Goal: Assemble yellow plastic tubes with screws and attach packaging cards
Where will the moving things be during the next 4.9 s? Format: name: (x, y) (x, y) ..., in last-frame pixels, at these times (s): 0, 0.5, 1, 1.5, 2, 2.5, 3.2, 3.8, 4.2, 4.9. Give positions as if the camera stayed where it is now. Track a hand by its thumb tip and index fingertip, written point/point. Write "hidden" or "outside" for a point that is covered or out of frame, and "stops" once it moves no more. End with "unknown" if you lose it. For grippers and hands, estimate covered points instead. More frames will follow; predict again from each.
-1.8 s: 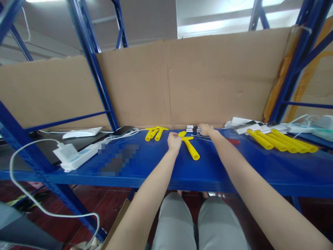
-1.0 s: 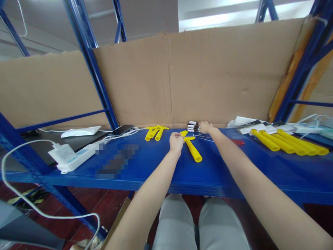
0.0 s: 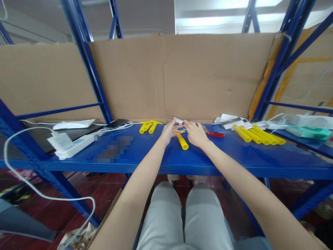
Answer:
yellow T-shaped scraper with tube handle: (182, 141) (182, 141) (182, 141) (182, 141) (182, 141) (183, 142) (172, 133) (160, 124) (163, 123) (169, 123)
black and white packaging card: (180, 122) (182, 119) (184, 121) (187, 121) (189, 117) (190, 118) (192, 115) (185, 123) (183, 126) (180, 126)
left hand: (176, 117)/(180, 122) (176, 125)/(177, 123) (179, 126)/(171, 120) (180, 125)/(181, 124) (174, 124)/(176, 126) (187, 137)/(180, 141) unknown
right hand: (189, 133)/(182, 123) (193, 127)/(191, 118) (194, 122)/(192, 119) (195, 118)/(192, 121) (197, 116)/(196, 122) (197, 116)/(196, 121) (200, 115)/(199, 120) (195, 117)/(196, 124) (191, 119)/(192, 126) (189, 121)/(189, 126)

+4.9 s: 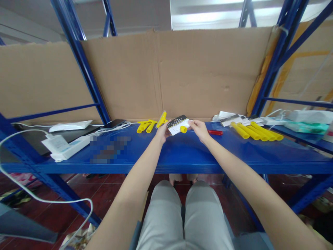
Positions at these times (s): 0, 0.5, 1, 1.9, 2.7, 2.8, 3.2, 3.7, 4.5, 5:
yellow T-shaped scraper with tube handle: (166, 122) hidden hidden (183, 134) (189, 139) (189, 139) (193, 141) (194, 140) (192, 140) (191, 140)
right hand: (187, 119)/(187, 124) (185, 120)/(188, 127) (179, 127)/(183, 125) (181, 132)/(181, 125) (183, 127)/(183, 126) (183, 126)/(184, 125) (184, 125)/(186, 125) (186, 124)/(189, 123) (179, 131)/(183, 125) (180, 131)/(187, 125)

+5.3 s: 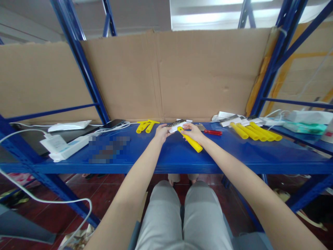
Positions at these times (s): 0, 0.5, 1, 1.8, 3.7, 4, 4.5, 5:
yellow T-shaped scraper with tube handle: (190, 140) (192, 137) (191, 138) (193, 139) (244, 123) stops
left hand: (172, 129)/(167, 123) (175, 126)/(167, 120) (183, 133)/(181, 121) (184, 133)/(184, 120) (184, 132)/(185, 124) (184, 133)/(185, 124) (184, 133)/(185, 125) (182, 132)/(184, 128)
right hand: (179, 131)/(182, 126) (185, 127)/(187, 121) (183, 128)/(184, 123) (184, 131)/(182, 121) (242, 125)/(242, 124) (245, 127)/(248, 124) (244, 125)/(247, 124) (242, 123)/(244, 122)

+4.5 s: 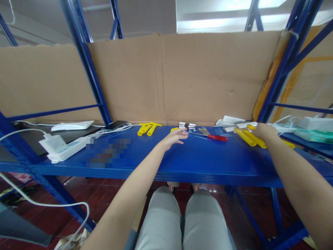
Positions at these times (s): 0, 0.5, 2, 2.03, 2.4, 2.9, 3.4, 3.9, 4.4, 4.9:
yellow T-shaped scraper with tube handle: (252, 128) (251, 128) (262, 134) stops
yellow T-shaped tube handle: (152, 129) (152, 129) (154, 125) (155, 125) (157, 126) (160, 130) (161, 133) (162, 133) (175, 133) (174, 138)
left hand: (187, 137)/(188, 129) (185, 136)/(187, 132) (157, 133)/(155, 128) (156, 133)/(155, 128) (156, 133)/(157, 129) (157, 137)/(160, 130) (162, 138)/(163, 132) (162, 136)/(164, 128) (172, 137)/(179, 127) (179, 139)/(179, 131)
right hand: (251, 131)/(254, 130) (249, 129)/(251, 127) (213, 132)/(210, 133) (213, 132)/(210, 133) (213, 132)/(210, 134) (213, 132)/(210, 134) (212, 132)/(210, 135) (212, 132)/(210, 135) (211, 135)/(209, 136) (210, 137)/(207, 136)

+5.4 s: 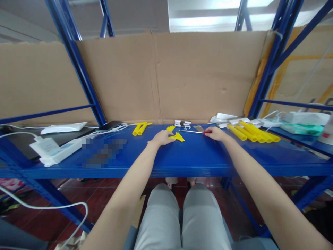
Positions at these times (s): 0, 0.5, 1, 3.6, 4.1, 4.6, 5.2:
red-handled screwdriver: (206, 133) (206, 134) (214, 134) stops
flat metal scraper blade: hidden (201, 129) (201, 129) hidden hidden (185, 131) (187, 137)

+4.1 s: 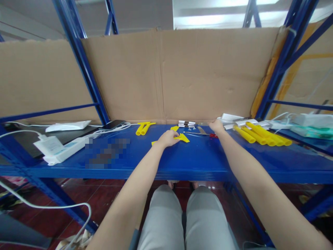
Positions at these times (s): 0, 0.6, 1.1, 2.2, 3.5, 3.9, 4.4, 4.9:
flat metal scraper blade: hidden (190, 132) (191, 138) (191, 137) (191, 136) (190, 133) (184, 130) (182, 130)
left hand: (180, 139)/(180, 137) (179, 141)/(181, 136) (180, 141)/(183, 135) (181, 141)/(188, 136) (183, 139)/(190, 133) (181, 137)/(188, 133) (178, 137)/(185, 131) (177, 137)/(184, 131)

